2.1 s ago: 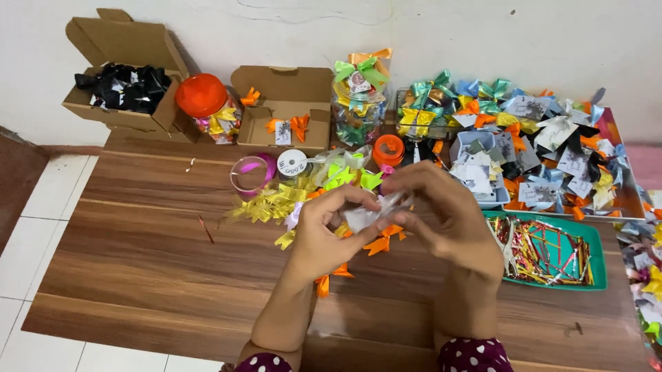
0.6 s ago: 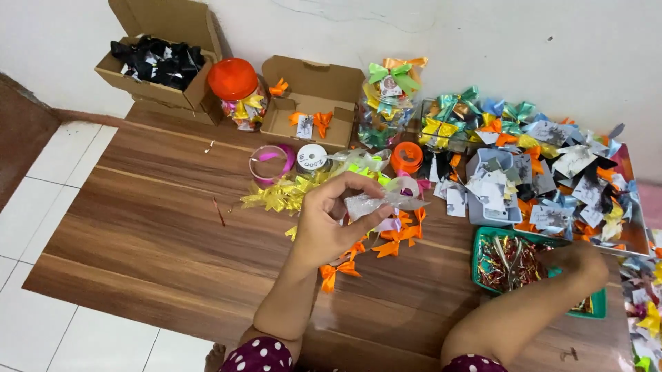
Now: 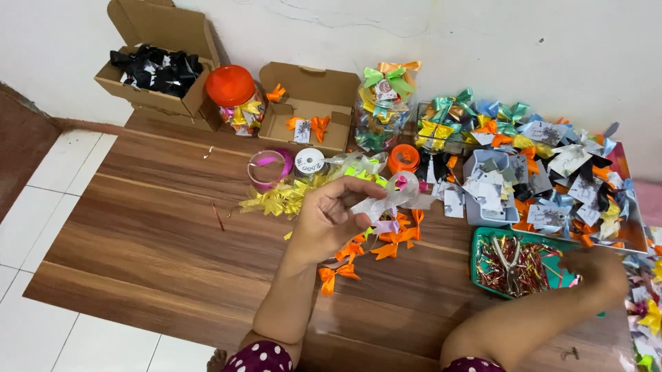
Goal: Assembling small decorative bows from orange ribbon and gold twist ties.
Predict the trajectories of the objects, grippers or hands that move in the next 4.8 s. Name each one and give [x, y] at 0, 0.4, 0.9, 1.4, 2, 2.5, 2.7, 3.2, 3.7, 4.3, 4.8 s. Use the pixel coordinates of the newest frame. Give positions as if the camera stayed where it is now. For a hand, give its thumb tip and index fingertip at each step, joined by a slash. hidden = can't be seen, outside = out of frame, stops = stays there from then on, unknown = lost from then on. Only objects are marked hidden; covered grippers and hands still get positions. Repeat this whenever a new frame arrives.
sheer white ribbon bow: [389, 199] [391, 190] [387, 188] [383, 179] [383, 179] [403, 198] [405, 205] [399, 200] [399, 202] [405, 207] [404, 210]
gold twist tie: hidden [595, 205] [420, 193] [380, 202] [388, 202] [394, 201] [397, 204] [395, 206] [433, 220] [400, 213] [396, 204]
left hand: [372, 224]/[375, 193] [375, 202]/[374, 190] [379, 195]/[372, 185] [373, 190]/[363, 182] [375, 193]/[361, 174] [391, 210]/[386, 198] [394, 215]/[389, 203] [389, 206]/[379, 195] [387, 209]/[382, 199] [397, 216]/[392, 203] [393, 219]/[390, 206]
right hand: [565, 265]/[566, 261] [593, 218]/[600, 210] [421, 207]/[425, 197] [375, 210]/[374, 213] [443, 206]/[446, 194] [403, 219]/[434, 207] [406, 222]/[435, 203] [396, 213]/[427, 200] [437, 245]/[472, 218] [412, 215]/[419, 214] [413, 200]/[392, 217]

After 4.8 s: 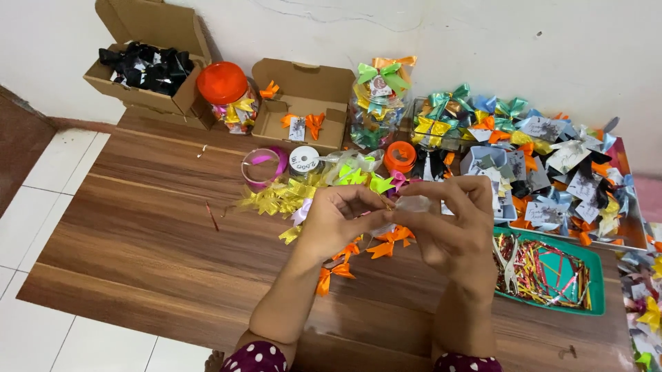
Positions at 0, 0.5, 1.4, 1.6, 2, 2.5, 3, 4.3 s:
sheer white ribbon bow: [399, 211] [389, 229] [398, 208] [394, 201] [396, 199] [400, 198] [399, 198] [398, 215]
left hand: [389, 219]/[385, 205] [395, 223]/[391, 209] [390, 211]/[391, 200] [382, 204]/[382, 194] [383, 202]/[381, 194] [392, 200]/[390, 194] [387, 199]/[387, 191] [399, 214]/[398, 201]
right hand: [408, 201]/[387, 219] [399, 211]/[395, 213] [405, 214]/[410, 185] [414, 208]/[430, 180] [413, 204]/[428, 192] [403, 205]/[405, 206] [404, 208]/[410, 206] [418, 198]/[398, 202]

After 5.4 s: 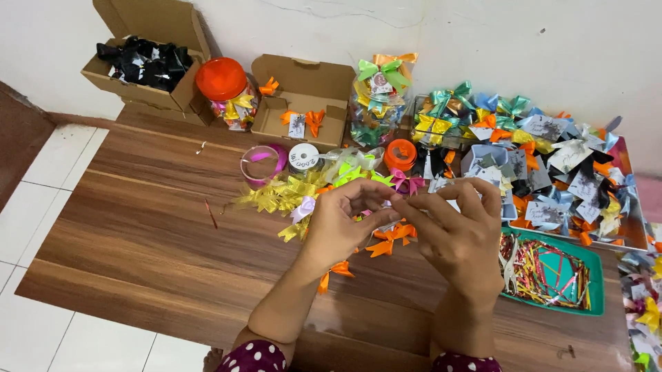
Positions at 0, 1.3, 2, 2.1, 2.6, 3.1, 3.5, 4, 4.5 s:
left hand: [402, 217]/[395, 195] [394, 214]/[384, 195] [401, 225]/[394, 207] [403, 227]/[398, 208] [396, 210]/[395, 186] [404, 220]/[403, 200] [402, 226]/[403, 212] [406, 234]/[407, 220] [404, 221]/[404, 207]
right hand: [423, 196]/[395, 203] [411, 218]/[398, 223] [404, 229]/[398, 236] [408, 227]/[401, 233] [416, 215]/[419, 213] [409, 213]/[411, 209] [412, 209]/[413, 215] [420, 220]/[404, 196] [415, 223]/[415, 203]

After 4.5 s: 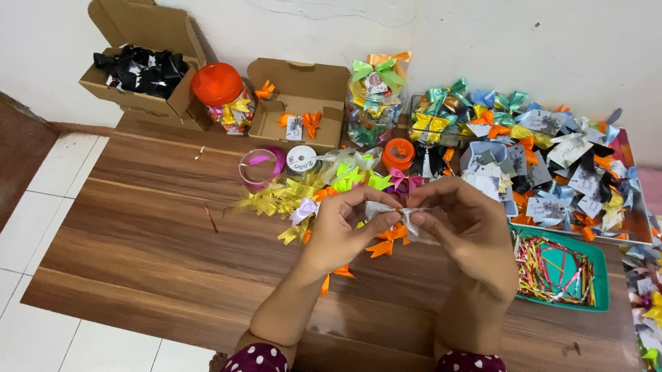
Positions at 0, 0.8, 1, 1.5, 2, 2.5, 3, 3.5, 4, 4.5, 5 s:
sheer white ribbon bow: [400, 215] [394, 208] [392, 217] [397, 201] [400, 205] [393, 203] [392, 203] [389, 198] [397, 201] [392, 222] [394, 227]
gold twist tie: [401, 211] [394, 199] [406, 212] [393, 204] [397, 209] [392, 212] [388, 209] [387, 204] [395, 206] hidden hidden
left hand: [400, 221]/[400, 207] [391, 210]/[389, 200] [402, 222]/[401, 212] [393, 214]/[391, 199] [395, 217]/[395, 201] [382, 210]/[385, 198] [388, 210]/[389, 199] [378, 213]/[380, 201] [388, 217]/[390, 204] [397, 223]/[404, 213] [398, 227]/[405, 222]
right hand: [412, 222]/[411, 202] [404, 222]/[411, 195] [420, 206]/[411, 211] [400, 199]/[403, 210] [426, 201]/[420, 206] [399, 221]/[394, 239] [403, 205]/[393, 219] [395, 216]/[394, 213] [413, 199]/[401, 207] [405, 201]/[405, 212] [400, 219]/[403, 217]

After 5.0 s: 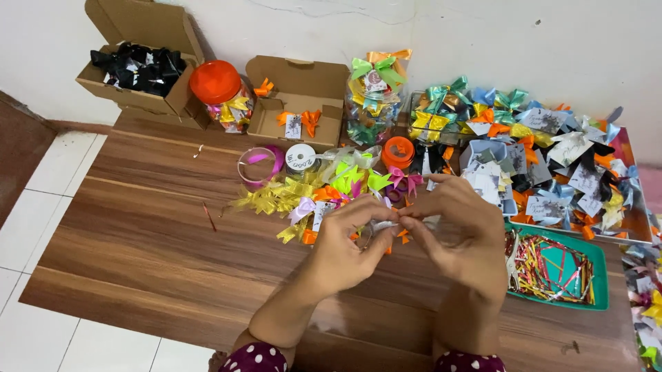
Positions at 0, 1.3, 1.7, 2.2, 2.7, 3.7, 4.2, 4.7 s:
sheer white ribbon bow: [391, 225] [407, 236] [402, 225] [383, 198] [388, 206] [394, 212] [401, 213] [406, 215]
gold twist tie: hidden [406, 233] [397, 221] [379, 196] [405, 186] [398, 211] stops
left hand: [395, 225]/[403, 220] [396, 230]/[404, 223] [398, 228]/[394, 221] [369, 196]/[374, 192] [404, 233]/[399, 186] [391, 208]/[391, 196] [393, 209]/[390, 209] [392, 225]/[389, 208]
right hand: [397, 217]/[400, 214] [413, 224]/[414, 211] [417, 224]/[403, 217] [385, 203]/[381, 201] [416, 185]/[410, 180] [400, 215]/[393, 198] [393, 231]/[403, 198] [401, 247]/[425, 180]

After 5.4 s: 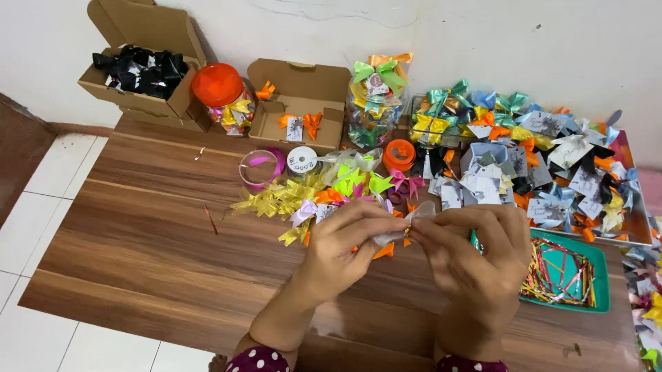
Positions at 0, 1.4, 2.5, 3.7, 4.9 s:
sheer white ribbon bow: [407, 224] [407, 202] [398, 211] [385, 229] [377, 209]
gold twist tie: [408, 231] [405, 217] [396, 217] hidden [388, 208]
left hand: [381, 238]/[403, 223] [384, 221]/[401, 199] [386, 216]/[392, 211] [405, 254]/[398, 214] [384, 219]/[384, 198]
right hand: [409, 229]/[416, 224] [411, 233]/[411, 228] [406, 217]/[405, 224] [412, 226]/[407, 217] [404, 206]/[391, 214]

